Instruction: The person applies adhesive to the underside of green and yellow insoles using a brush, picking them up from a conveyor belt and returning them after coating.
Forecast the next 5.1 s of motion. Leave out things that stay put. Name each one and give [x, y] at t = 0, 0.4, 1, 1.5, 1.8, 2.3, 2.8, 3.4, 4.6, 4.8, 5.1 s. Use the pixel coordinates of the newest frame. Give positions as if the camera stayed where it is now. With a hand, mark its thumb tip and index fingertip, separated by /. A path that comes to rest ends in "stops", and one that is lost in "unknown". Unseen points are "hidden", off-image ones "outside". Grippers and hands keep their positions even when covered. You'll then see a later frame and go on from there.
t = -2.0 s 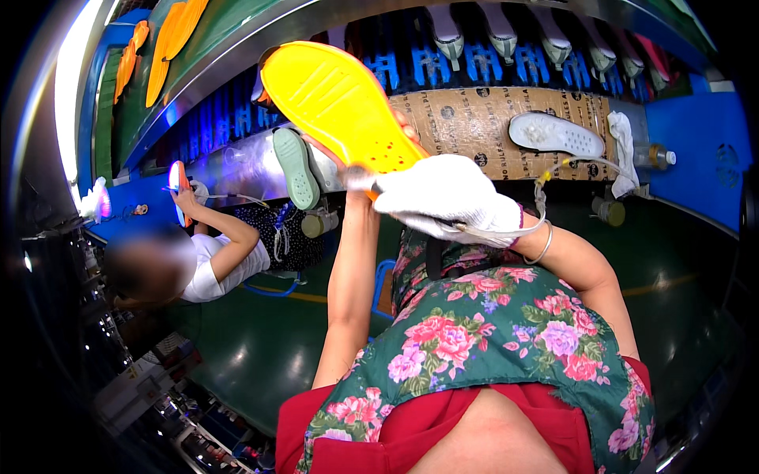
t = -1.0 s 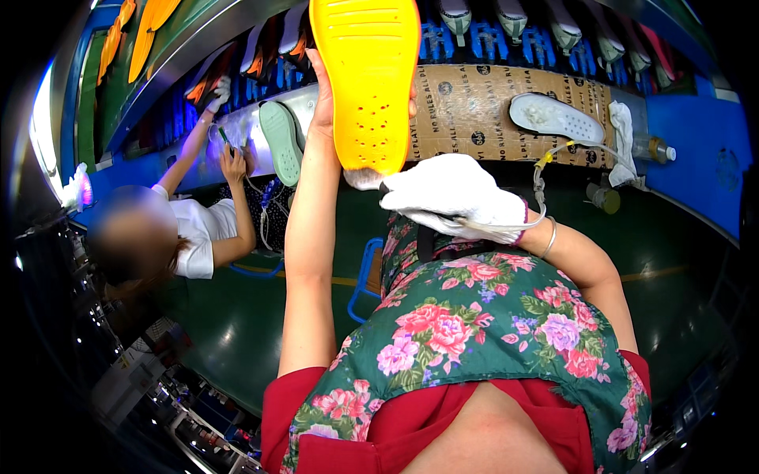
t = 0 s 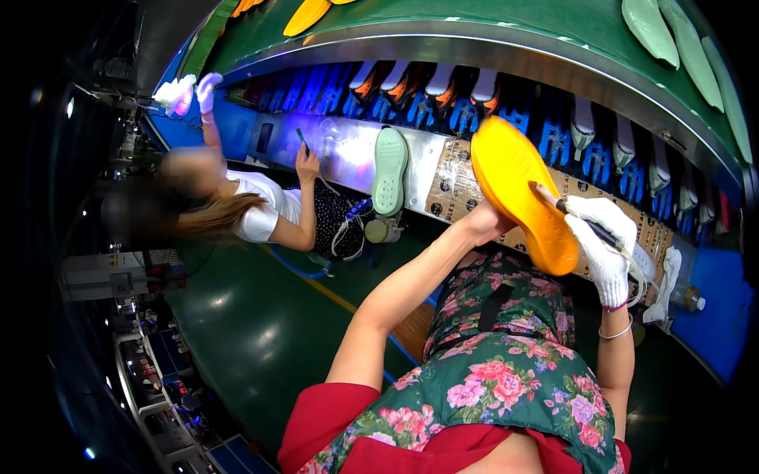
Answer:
yellow shoe sole: [523, 193] [529, 203] [543, 192] [543, 204] [526, 192] [520, 168] [508, 143] [509, 149] [546, 148] [529, 153] [526, 178]
glue brush with feed tube: [567, 210] [556, 223] [587, 185] [580, 189] [545, 203] [542, 197] [498, 242] [492, 258] [515, 234] [528, 231] [583, 163]
left hand: [522, 189]/[542, 182] [473, 185]/[528, 181] [482, 191]/[540, 180] [490, 205]/[539, 193] [482, 195]/[525, 178] [464, 174]/[531, 154] [448, 152]/[534, 141] [454, 124]/[543, 132] [493, 114]/[559, 136] [479, 129]/[543, 144] [474, 158]/[537, 175]
right hand: [571, 221]/[573, 208] [562, 241]/[565, 226] [589, 213]/[597, 198] [586, 215]/[593, 199] [557, 228]/[559, 209] [539, 233]/[540, 218] [509, 260]/[506, 246] [505, 274]/[501, 262] [513, 263]/[515, 249] [533, 248]/[536, 233] [576, 194]/[580, 179]

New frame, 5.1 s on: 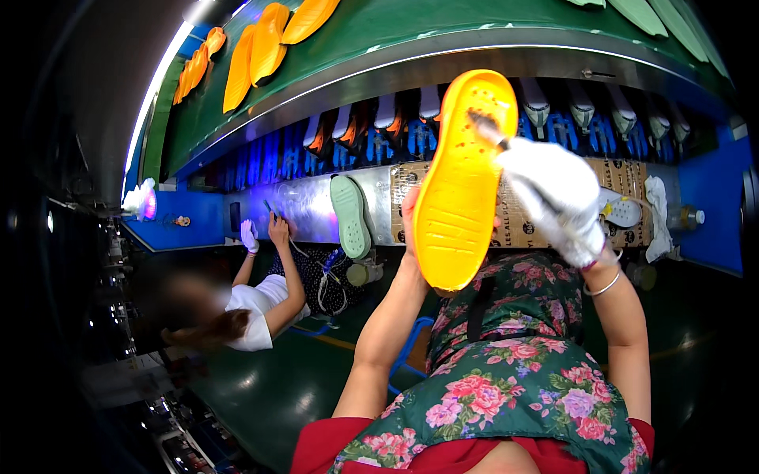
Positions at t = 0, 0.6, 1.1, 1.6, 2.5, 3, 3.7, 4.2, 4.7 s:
yellow shoe sole: [465, 181] [398, 2] outside outside stops
yellow shoe sole: [311, 18] [311, 18] [311, 18] [314, 19] [391, 263] [450, 251] [449, 230] [419, 213] [392, 199]
glue brush with feed tube: [508, 146] [529, 204] [528, 214] [532, 230] [512, 203] [455, 213] [456, 176] [432, 226] [429, 260]
left hand: [409, 182]/[478, 173] [345, 54]/[410, 34] [415, 19]/outside [292, 55]/[285, 48] [320, 209]/[330, 199] [393, 229]/[477, 220] [389, 213]/[459, 188] [366, 203]/[425, 169] [341, 197]/[419, 162]
right hand: [513, 179]/[509, 163] [541, 211]/[540, 197] [537, 219]/[536, 208] [538, 232]/[538, 221] [530, 210]/[522, 193] [472, 226]/[467, 208] [469, 205]/[459, 189] [450, 253]/[434, 241] [448, 271]/[437, 262]

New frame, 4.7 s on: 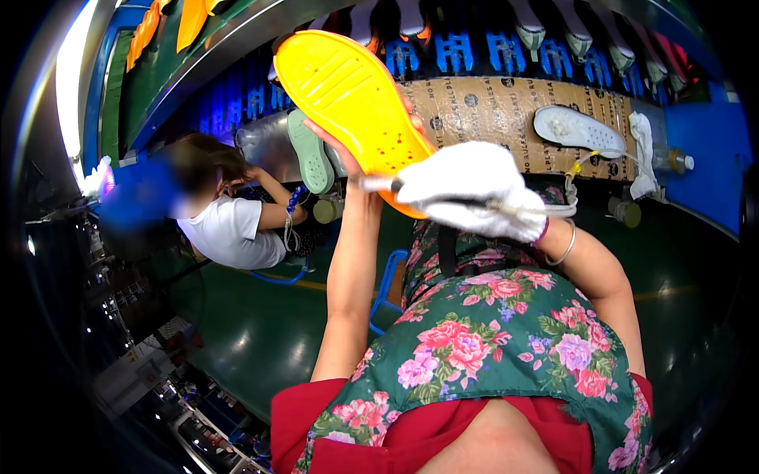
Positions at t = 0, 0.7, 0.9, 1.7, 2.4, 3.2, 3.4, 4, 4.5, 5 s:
yellow shoe sole: [356, 121] [352, 102] [379, 96] [413, 110] [411, 131] [420, 136] [415, 124] [372, 103] [359, 81] [381, 80]
glue brush with feed tube: [401, 186] [405, 206] [407, 192] [460, 100] [458, 147] [401, 124] [417, 90] [399, 138] [399, 170] [409, 198]
left hand: [298, 124]/[385, 78] [285, 90]/[375, 52] [317, 59]/[401, 37] [403, 93]/[441, 81] [371, 158]/[420, 119] [384, 166]/[429, 123] [375, 158]/[419, 113] [324, 147]/[377, 75] [313, 129]/[371, 59] [307, 99]/[404, 49]
right hand: [424, 197]/[410, 187] [426, 215]/[413, 211] [426, 217]/[407, 211] [478, 115]/[472, 99] [465, 162]/[461, 147] [432, 145]/[413, 128] [442, 119]/[433, 102] [423, 166]/[411, 149] [419, 190]/[406, 179] [430, 216]/[421, 203]

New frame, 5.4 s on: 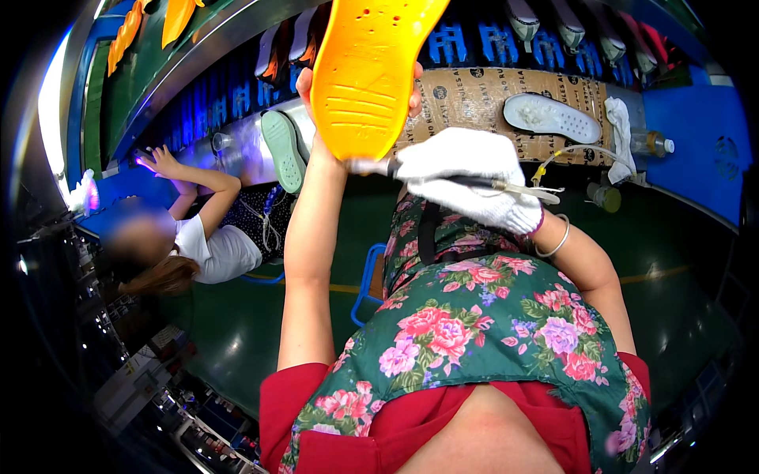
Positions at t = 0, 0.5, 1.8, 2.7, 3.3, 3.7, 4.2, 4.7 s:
yellow shoe sole: [370, 62] [369, 58] outside stops
yellow shoe sole: outside outside outside [288, 163] [402, 167] [396, 144] [384, 148] [345, 135]
glue brush with feed tube: [396, 168] [392, 154] [464, 137] [471, 97] [393, 128] [388, 67] [376, 78] [354, 135]
left hand: [287, 73]/[398, 41] [303, 59]/[396, 37] outside [195, 155]/[199, 132] [346, 150]/[405, 131] [332, 142]/[391, 101] [328, 141]/[410, 108] [291, 140]/[349, 91]
right hand: [417, 189]/[408, 177] [410, 181]/[405, 166] [474, 141]/[471, 130] [487, 106]/[476, 89] [411, 139]/[408, 121] [411, 100]/[398, 75] [397, 109]/[386, 86] [383, 161]/[361, 148]

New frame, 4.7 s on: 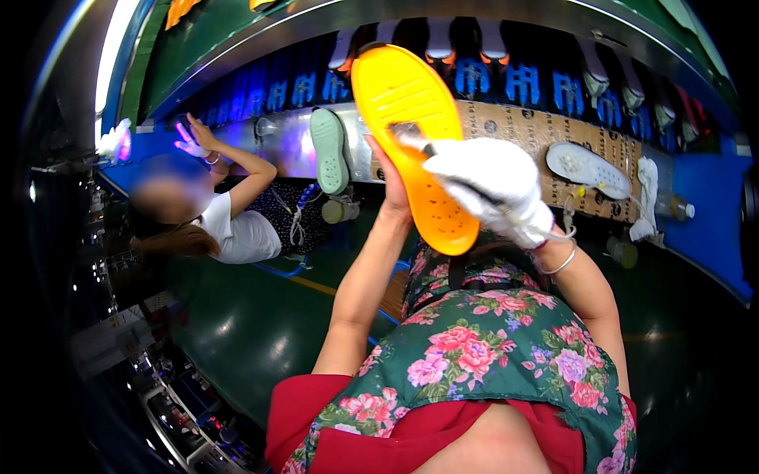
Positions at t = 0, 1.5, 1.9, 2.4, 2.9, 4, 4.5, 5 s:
yellow shoe sole: [415, 148] [419, 110] [407, 118] [443, 175] [442, 144] [430, 127] [414, 108] [417, 91]
glue brush with feed tube: [432, 150] [426, 226] [462, 176] [474, 185] [487, 160] [454, 153] [453, 148] [428, 193]
left hand: [357, 141]/[420, 107] [351, 70]/[447, 85] [375, 97]/[443, 105] [382, 153]/[425, 142] [390, 172]/[445, 134] [382, 152]/[439, 113] [363, 136]/[435, 87] [358, 112]/[435, 76]
right hand: [452, 181]/[438, 164] [441, 240]/[429, 235] [474, 191]/[472, 175] [482, 205]/[480, 193] [497, 190]/[497, 170] [472, 178]/[466, 156] [464, 184]/[460, 165] [447, 213]/[438, 201]

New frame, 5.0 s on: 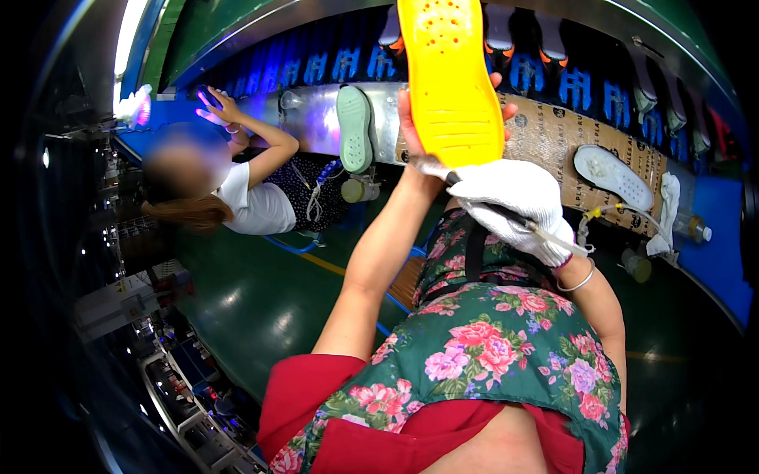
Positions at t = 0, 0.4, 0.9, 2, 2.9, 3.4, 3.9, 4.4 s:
yellow shoe sole: [451, 73] [457, 86] [496, 87] [492, 90] outside outside stops
yellow shoe sole: outside outside outside outside outside outside outside [307, 9]
glue brush with feed tube: [454, 178] [453, 194] [475, 190] [507, 147] [537, 156] [533, 164] [527, 166] [534, 160]
left hand: [388, 88]/[471, 60] [378, 67]/[491, 63] [399, 46]/[516, 62] [416, 70]/[488, 72] outside outside outside [235, 90]/[227, 95]
right hand: [472, 200]/[464, 186] [472, 214]/[462, 199] [492, 212]/[487, 197] [517, 166]/[518, 148] [548, 169]/[547, 154] [540, 174]/[540, 162] [536, 175]/[536, 163] [542, 169]/[544, 156]

